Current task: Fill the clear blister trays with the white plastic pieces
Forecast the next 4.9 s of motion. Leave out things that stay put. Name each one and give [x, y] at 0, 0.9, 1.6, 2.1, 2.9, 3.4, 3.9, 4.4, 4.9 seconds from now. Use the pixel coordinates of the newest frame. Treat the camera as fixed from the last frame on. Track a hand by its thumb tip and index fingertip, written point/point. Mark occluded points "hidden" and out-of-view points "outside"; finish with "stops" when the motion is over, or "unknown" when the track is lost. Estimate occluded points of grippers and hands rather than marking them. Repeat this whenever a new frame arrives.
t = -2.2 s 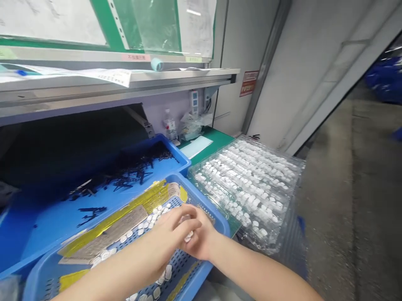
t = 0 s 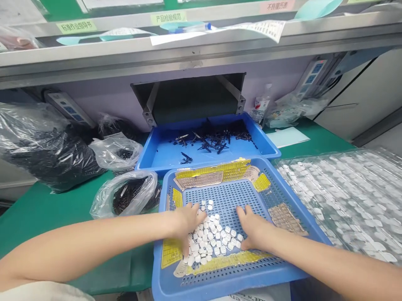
pile of white plastic pieces: [210, 238] [218, 241] stops
handful of white plastic pieces: hidden [242, 221] [262, 213] [260, 210] [257, 215] [257, 213] stops
handful of white plastic pieces: hidden [222, 203] [239, 200] [236, 194] [237, 197] [236, 191] [236, 185] [238, 199] [240, 207]
left hand: [185, 261]/[205, 217] [226, 214]/[232, 208] [259, 215]/[249, 203] [245, 198]/[246, 200] [254, 206]/[247, 204] [253, 193]/[244, 197] [250, 185]/[241, 190] [254, 205]/[248, 205] [253, 212]/[247, 209]
right hand: [245, 253]/[236, 214] [239, 197]/[233, 201] [261, 195]/[253, 191] [266, 195]/[256, 190] [261, 200]/[252, 192] [261, 198]/[251, 195] [264, 196]/[253, 195] [265, 197]/[258, 192] [260, 202]/[255, 191]

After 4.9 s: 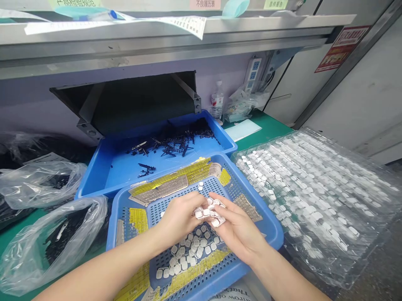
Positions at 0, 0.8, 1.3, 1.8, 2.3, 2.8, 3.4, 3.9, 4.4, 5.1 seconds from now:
handful of white plastic pieces: [214, 212] [217, 213] [217, 214] [218, 220] [218, 222] [220, 221] [221, 217] [261, 214] [242, 222] [229, 212]
handful of white plastic pieces: [199, 212] [191, 202] [184, 200] [184, 206] [187, 208] [196, 225] [197, 227] [204, 224] [202, 210] [201, 218]
left hand: [211, 214]/[207, 213] [209, 205]/[203, 207] [202, 190]/[195, 201] [201, 187]/[207, 200] [206, 199]/[210, 207] [210, 201]/[215, 223] [204, 192]/[209, 234] [207, 227]/[217, 214] [214, 204]/[215, 205] [217, 208]/[224, 204]
right hand: [214, 203]/[211, 192] [216, 212]/[211, 193] [217, 212]/[210, 194] [215, 200]/[209, 197] [211, 201]/[209, 208] [200, 229]/[199, 213] [214, 217]/[205, 217] [257, 199]/[262, 211] [232, 208]/[230, 208] [214, 210]/[210, 210]

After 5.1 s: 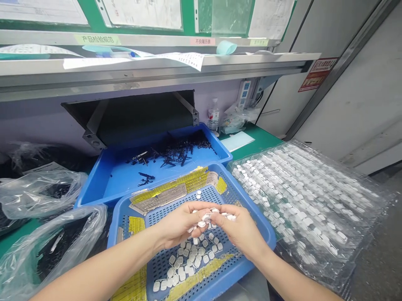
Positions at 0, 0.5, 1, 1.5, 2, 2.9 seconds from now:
handful of white plastic pieces: [225, 217] [264, 210] [288, 218] [283, 217] hidden hidden
handful of white plastic pieces: [200, 222] [197, 231] [202, 230] [187, 218] hidden hidden
left hand: [214, 211]/[221, 209] [218, 214]/[214, 226] [219, 224]/[212, 232] [189, 224]/[190, 226] [173, 216]/[170, 210] outside/[180, 235]
right hand: [211, 214]/[208, 215] [265, 204]/[255, 208] [290, 220]/[282, 212] [294, 226]/[286, 215] [203, 202]/[198, 197] [222, 255]/[208, 224]

